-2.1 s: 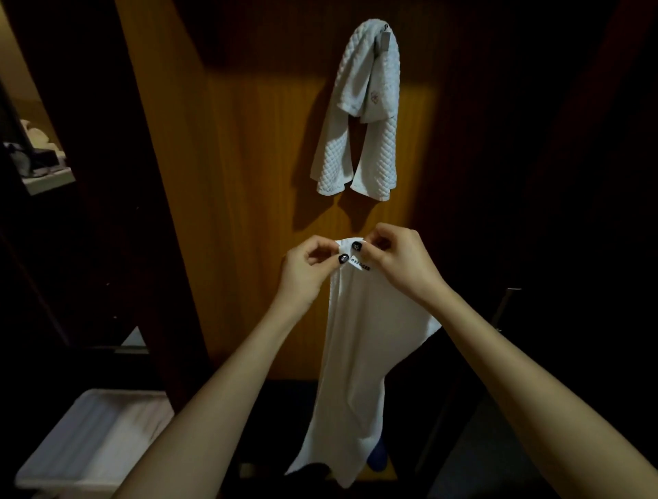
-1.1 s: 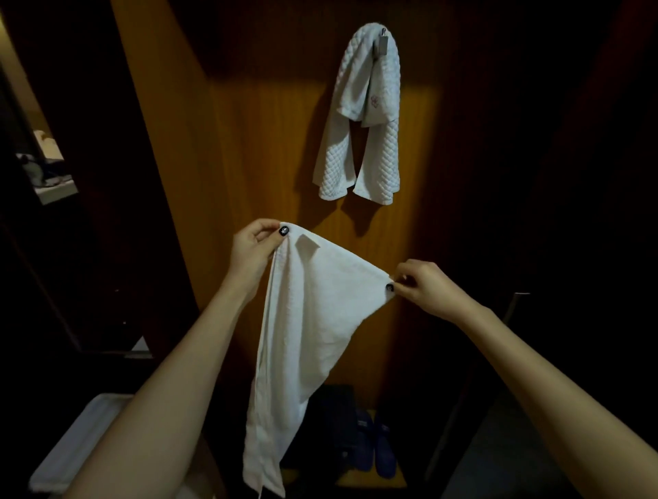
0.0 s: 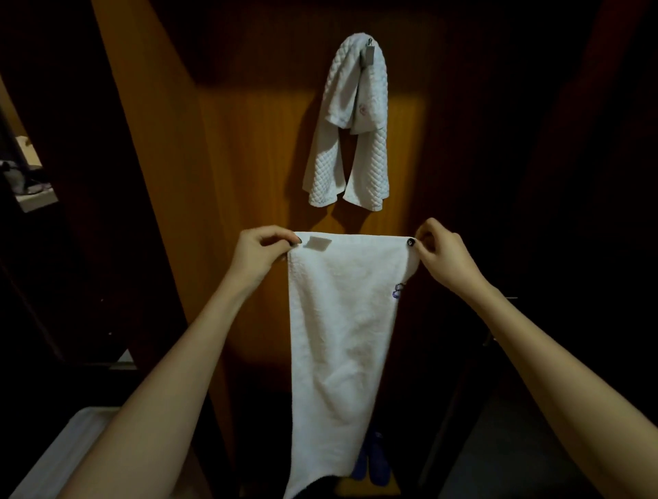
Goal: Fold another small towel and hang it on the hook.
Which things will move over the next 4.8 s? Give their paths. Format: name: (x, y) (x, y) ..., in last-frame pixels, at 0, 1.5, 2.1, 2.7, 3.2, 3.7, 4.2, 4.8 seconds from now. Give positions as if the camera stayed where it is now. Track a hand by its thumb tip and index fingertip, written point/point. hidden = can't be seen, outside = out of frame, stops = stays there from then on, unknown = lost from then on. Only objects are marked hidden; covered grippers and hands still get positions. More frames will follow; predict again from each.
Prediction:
white towel with blue flower logo: (340, 350) (346, 371) (349, 376) (336, 364) (337, 349) (339, 341) (344, 333) (358, 315)
left hand: (287, 243)/(298, 239) (310, 274)/(319, 270) (336, 263)/(341, 256) (332, 256)/(333, 250) (330, 248)/(314, 242) (312, 231)/(327, 223) (329, 232)/(341, 218) (351, 217)/(348, 186)
right hand: (414, 239)/(417, 240) (403, 293)/(396, 293) (345, 266)/(348, 265) (339, 253)/(344, 257) (376, 243)/(380, 248) (355, 228)/(368, 224) (364, 201)/(385, 145) (378, 229)/(385, 191)

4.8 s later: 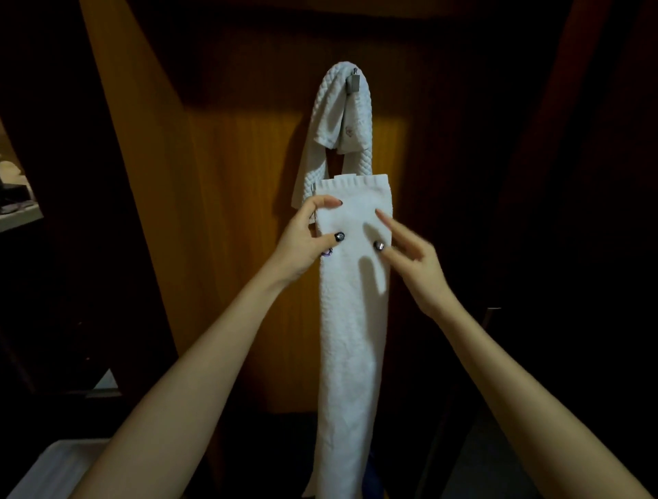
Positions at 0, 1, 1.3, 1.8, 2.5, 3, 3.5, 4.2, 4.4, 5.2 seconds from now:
white towel with blue flower logo: (353, 329) (322, 315) (338, 308) (321, 348) (349, 336) (343, 337) (354, 330) (356, 332) (357, 334) (367, 337)
left hand: (343, 234)/(340, 205) (306, 210)/(302, 177) (329, 266)/(313, 215) (320, 262)/(314, 238) (331, 261)/(323, 228) (344, 246)/(346, 212) (319, 262)/(314, 255) (356, 255)/(362, 256) (358, 254)/(367, 264) (359, 260)/(362, 261)
right hand: (370, 245)/(375, 209) (324, 241)/(320, 208) (346, 208)/(347, 174) (359, 258)/(356, 235) (367, 273)/(364, 248) (384, 252)/(381, 240) (377, 259)/(372, 238) (394, 260)/(389, 238) (383, 248)/(378, 238) (378, 266)/(377, 228)

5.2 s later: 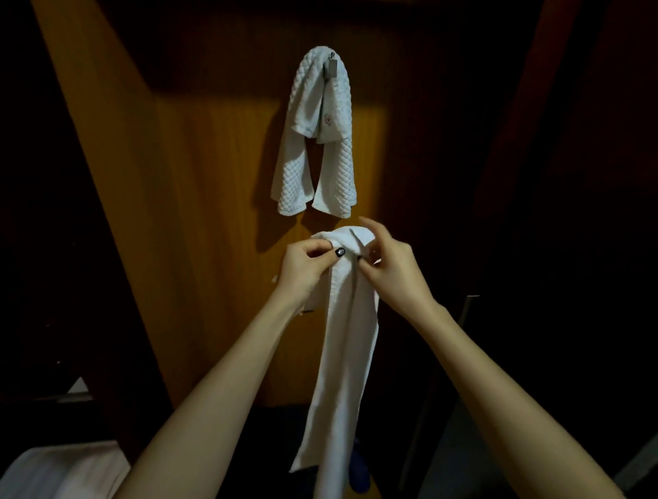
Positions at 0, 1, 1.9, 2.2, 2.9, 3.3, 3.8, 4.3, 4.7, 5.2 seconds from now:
white towel with blue flower logo: (350, 329) (343, 333) (318, 346) (327, 334) (330, 359) (310, 346) (293, 328) (292, 323) (286, 321) (288, 332)
left hand: (340, 251)/(343, 253) (288, 273)/(293, 260) (293, 289)/(290, 259) (293, 297)/(294, 257) (332, 284)/(338, 282) (318, 284)/(323, 288) (288, 272)/(283, 281) (290, 263)/(277, 279) (292, 264)/(278, 281) (289, 271)/(273, 290)
right hand: (359, 258)/(358, 218) (393, 255)/(391, 236) (374, 300)/(369, 270) (375, 291)/(373, 267) (337, 288)/(331, 242) (357, 290)/(354, 256) (381, 260)/(380, 265) (382, 285)/(377, 263) (372, 278)/(368, 245) (389, 238)/(385, 243)

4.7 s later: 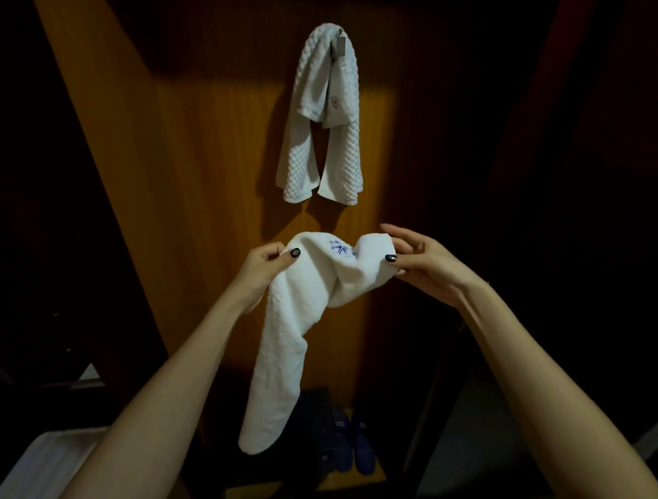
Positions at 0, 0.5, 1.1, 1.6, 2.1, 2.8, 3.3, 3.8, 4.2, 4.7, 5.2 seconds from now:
white towel with blue flower logo: (295, 309) (298, 320) (262, 353) (325, 329) (352, 334) (341, 323) (345, 330) (357, 341) (358, 338) (336, 346) (373, 333)
left hand: (301, 251)/(287, 269) (298, 258)/(281, 277) (289, 249)/(282, 268) (319, 280)/(301, 289) (353, 265)/(351, 267) (348, 276)/(343, 278) (346, 272)/(344, 267) (354, 254)/(347, 256) (359, 242)/(347, 254) (344, 231)/(331, 229) (354, 259)/(365, 238)
right hand: (383, 265)/(378, 231) (399, 224)/(396, 229) (405, 237)/(397, 263) (371, 253)/(371, 239) (375, 221)/(370, 202) (375, 241)/(378, 238) (377, 216)/(383, 227) (375, 232)/(379, 237) (374, 254)/(381, 234) (366, 233)/(382, 232) (376, 186)/(381, 153)

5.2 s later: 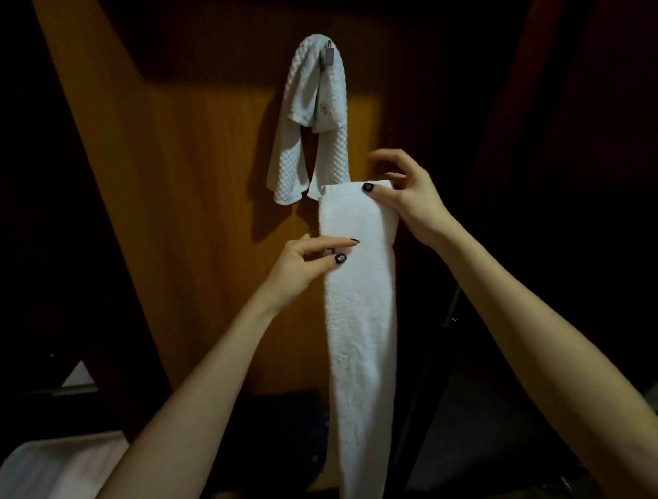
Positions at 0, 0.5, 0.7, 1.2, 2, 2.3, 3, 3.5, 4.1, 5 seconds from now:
white towel with blue flower logo: (361, 324) (350, 301) (348, 305) (355, 295) (368, 293) (374, 296) (354, 252) (328, 152) (318, 29) (318, 50)
left hand: (343, 256)/(353, 236) (350, 184)/(355, 165) (329, 184)/(311, 163) (347, 294)/(339, 301) (351, 301)/(350, 290) (359, 321)/(369, 303) (311, 296)/(324, 282) (255, 175)/(263, 165) (246, 25)/(252, 16) (273, 81)/(285, 82)
right hand: (363, 188)/(367, 157) (364, 263)/(361, 238) (368, 242)/(367, 218) (380, 225)/(381, 195) (410, 214)/(411, 184) (398, 215)/(397, 182) (424, 181)/(439, 150) (407, 122)/(443, 78) (407, 38)/(449, 12) (362, 122)/(362, 118)

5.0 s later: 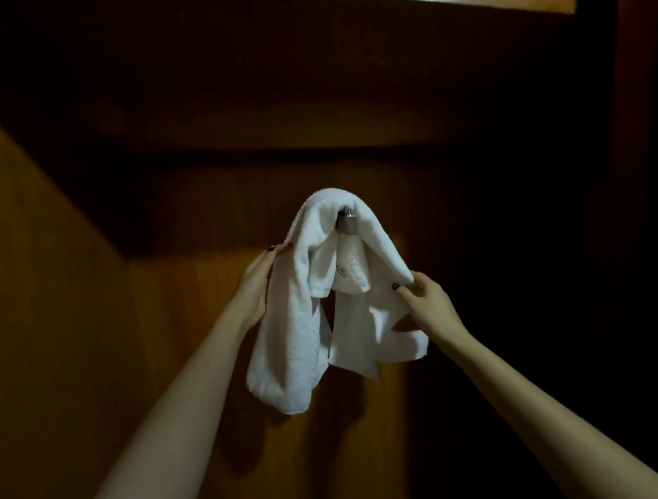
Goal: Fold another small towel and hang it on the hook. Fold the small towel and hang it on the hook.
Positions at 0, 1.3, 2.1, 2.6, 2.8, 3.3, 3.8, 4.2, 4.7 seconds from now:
white towel with blue flower logo: (331, 211) (341, 211) (336, 201) (342, 197) (339, 201) (342, 207) stops
left hand: (279, 250)/(294, 247) (334, 361)/(321, 321) (319, 241)/(318, 215) (317, 222)/(325, 216) (321, 218)/(328, 213) (320, 316)/(325, 291) (330, 374)/(333, 358) outside/(339, 462) unknown
right hand: (397, 284)/(394, 276) (407, 363)/(393, 332) (363, 231)/(354, 206) (385, 218)/(370, 201) (387, 238)/(372, 219) (362, 316)/(353, 285) (386, 378)/(359, 348) outside/(383, 447) outside

